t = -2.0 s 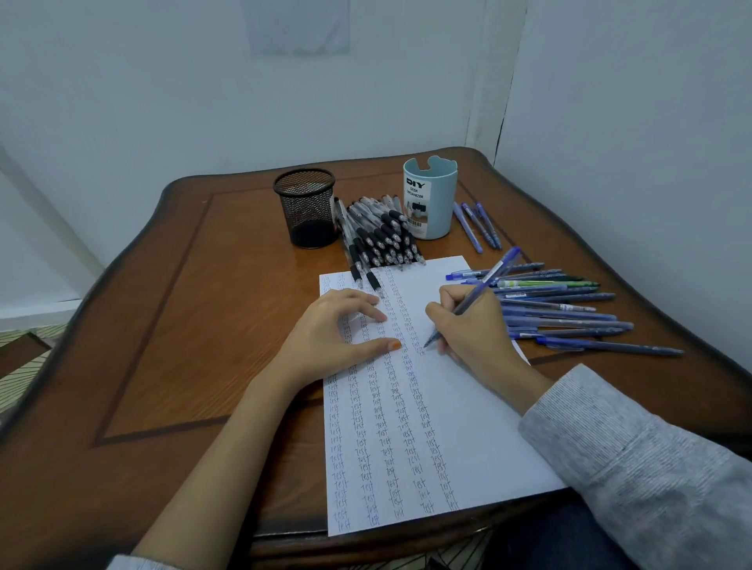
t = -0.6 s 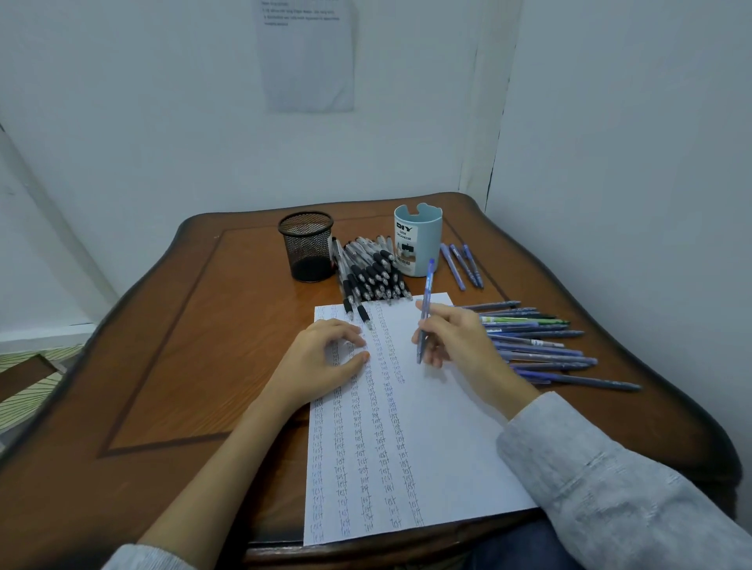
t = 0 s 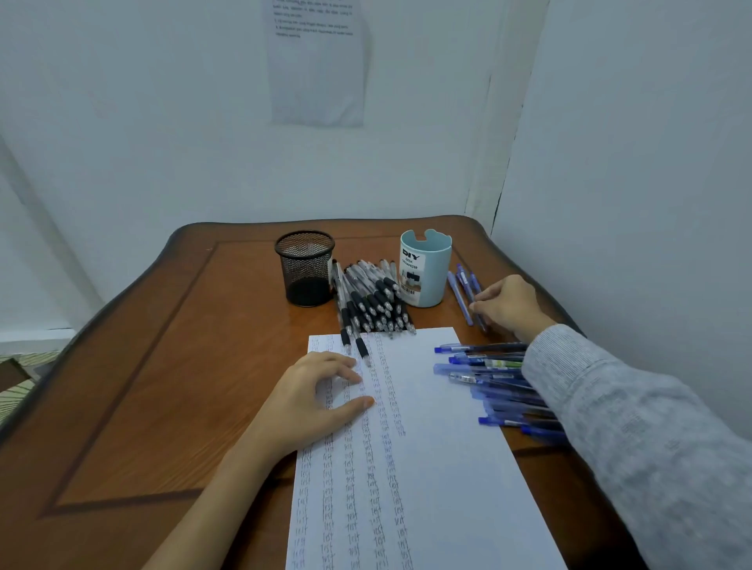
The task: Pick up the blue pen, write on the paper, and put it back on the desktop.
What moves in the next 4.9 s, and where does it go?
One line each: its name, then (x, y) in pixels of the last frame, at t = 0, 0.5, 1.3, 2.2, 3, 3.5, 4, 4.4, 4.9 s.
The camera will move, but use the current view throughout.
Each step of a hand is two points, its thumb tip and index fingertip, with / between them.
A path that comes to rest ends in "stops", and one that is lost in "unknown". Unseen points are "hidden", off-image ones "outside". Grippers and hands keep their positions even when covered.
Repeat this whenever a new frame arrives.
blue pen: (479, 348) (479, 348) (473, 346) (452, 373) (453, 384) (450, 385) (449, 387) (454, 386) (456, 386)
right hand: (471, 301)/(475, 296) (466, 302)/(465, 297) (397, 344)/(417, 342) (452, 312)/(397, 366) (403, 355)/(423, 398) (414, 396)/(430, 410) stops

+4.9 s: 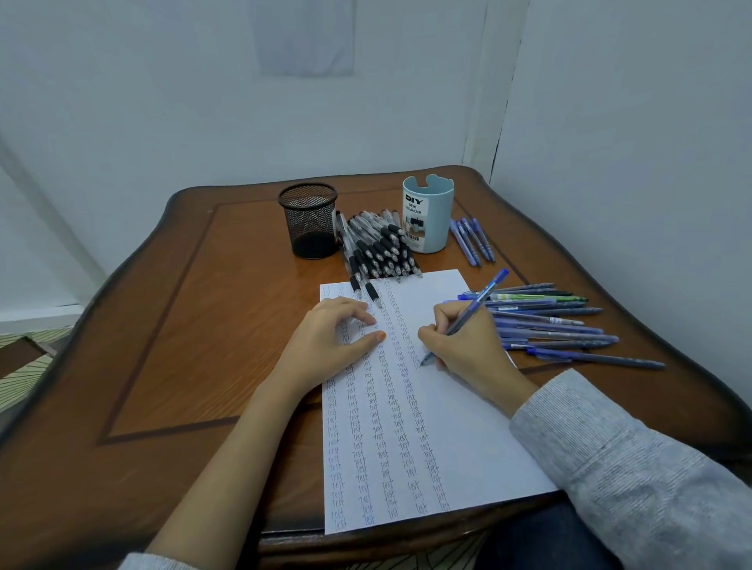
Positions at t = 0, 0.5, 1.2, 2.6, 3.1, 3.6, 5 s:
blue pen: (465, 315) (466, 312) (443, 315) (494, 217) (486, 239) stops
blue pen: hidden hidden (495, 294) (495, 294) (495, 294) (507, 297) (482, 327)
left hand: (383, 333)/(376, 322) (383, 335)/(376, 324) (390, 342)/(383, 331) (408, 351)/(398, 320) stops
right hand: (427, 330)/(443, 337) (428, 326)/(448, 337) (427, 291)/(425, 282) (486, 229)/(496, 221) (486, 236)/(487, 230) (483, 289)/(475, 286) (421, 334)/(451, 324)

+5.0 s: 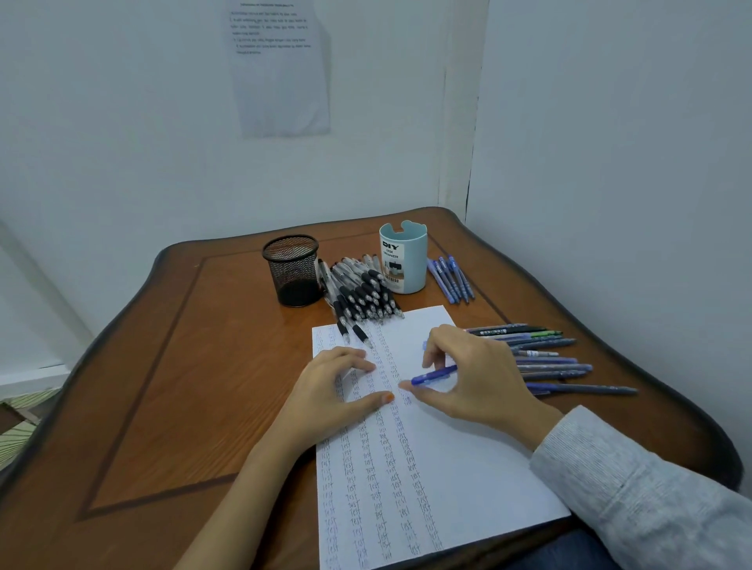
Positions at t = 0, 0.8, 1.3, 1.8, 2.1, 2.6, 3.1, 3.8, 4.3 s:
blue pen: (458, 368) (452, 353) (448, 356) (449, 356) (450, 355) (452, 355) (434, 361) (429, 380) (472, 298)
right hand: (402, 377)/(430, 365) (395, 343)/(433, 376) (416, 366)/(432, 380) (418, 367)/(430, 379) (418, 367)/(429, 382) (420, 367)/(430, 381) (417, 325)/(410, 349) (424, 353)/(397, 331) (465, 297)/(450, 290)

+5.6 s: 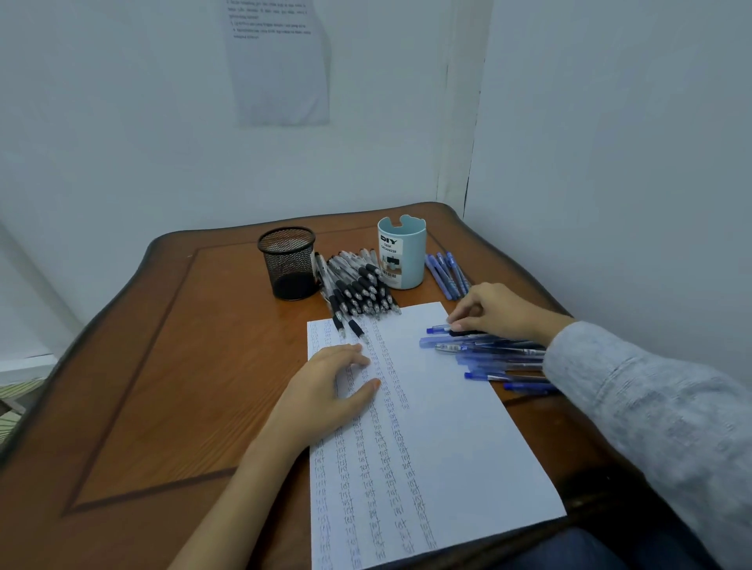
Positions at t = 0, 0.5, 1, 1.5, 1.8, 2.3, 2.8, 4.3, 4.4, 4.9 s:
blue pen: (470, 327) (454, 317) (464, 365) (465, 346) (461, 353) (450, 362) (453, 360) (433, 364) (430, 367) (426, 366)
right hand: (449, 325)/(442, 320) (426, 308)/(429, 311) (395, 372)/(428, 364) (451, 294)/(403, 351) (404, 332)/(433, 364) (418, 369)/(434, 382) (417, 371)/(436, 381) (427, 321)/(413, 346) (421, 324)/(411, 344) (420, 345)/(411, 345)

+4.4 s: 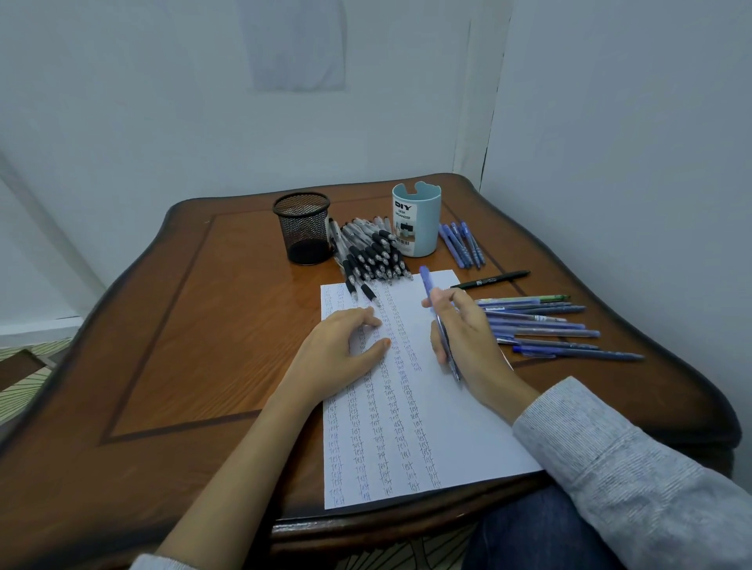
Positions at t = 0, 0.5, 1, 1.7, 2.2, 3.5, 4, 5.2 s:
blue pen: (441, 324) (436, 325) (424, 292) (473, 233) (474, 242) stops
black pen with white lettering: (491, 280) (491, 280) (491, 280) (491, 280) (491, 280) (487, 265) (504, 276) (457, 325)
right hand: (433, 285)/(422, 305) (431, 306)/(422, 307) (418, 307)/(421, 282) (474, 234)/(478, 229) (477, 232)/(477, 228) (497, 273)/(491, 268) (464, 251)/(449, 292) (427, 334)/(444, 344)

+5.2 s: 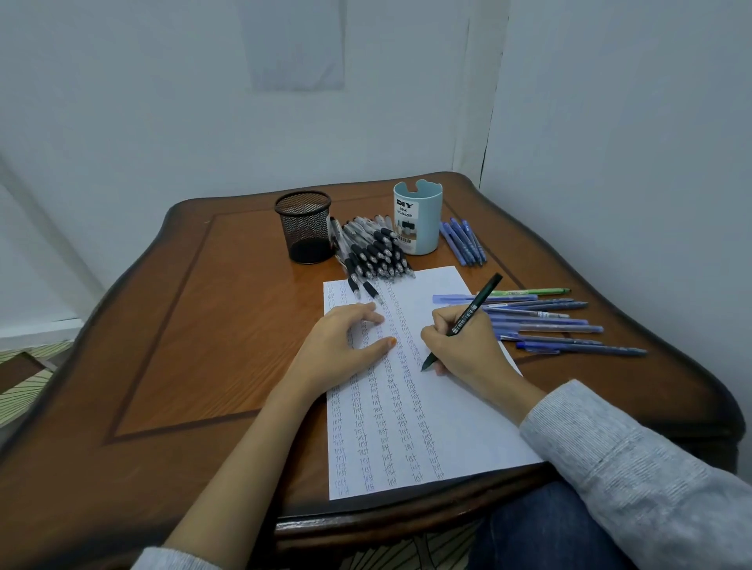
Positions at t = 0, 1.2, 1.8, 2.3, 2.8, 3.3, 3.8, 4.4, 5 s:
black pen with white lettering: (462, 321) (437, 305) outside outside outside hidden hidden hidden hidden
green pen: (530, 291) (530, 291) (530, 291) (530, 291) (530, 291) (530, 291) (517, 292) (502, 293) (492, 296)
left hand: (394, 340)/(386, 319) (375, 339)/(372, 340) outside outside outside (151, 444)/(171, 428) (399, 314)/(411, 308) (421, 321)/(418, 310) (407, 322)/(408, 312)
right hand: (431, 331)/(448, 341) (432, 310)/(416, 305) outside outside outside (253, 407)/(238, 408) (473, 289)/(465, 289) (467, 296)/(455, 281) (453, 295)/(442, 281)

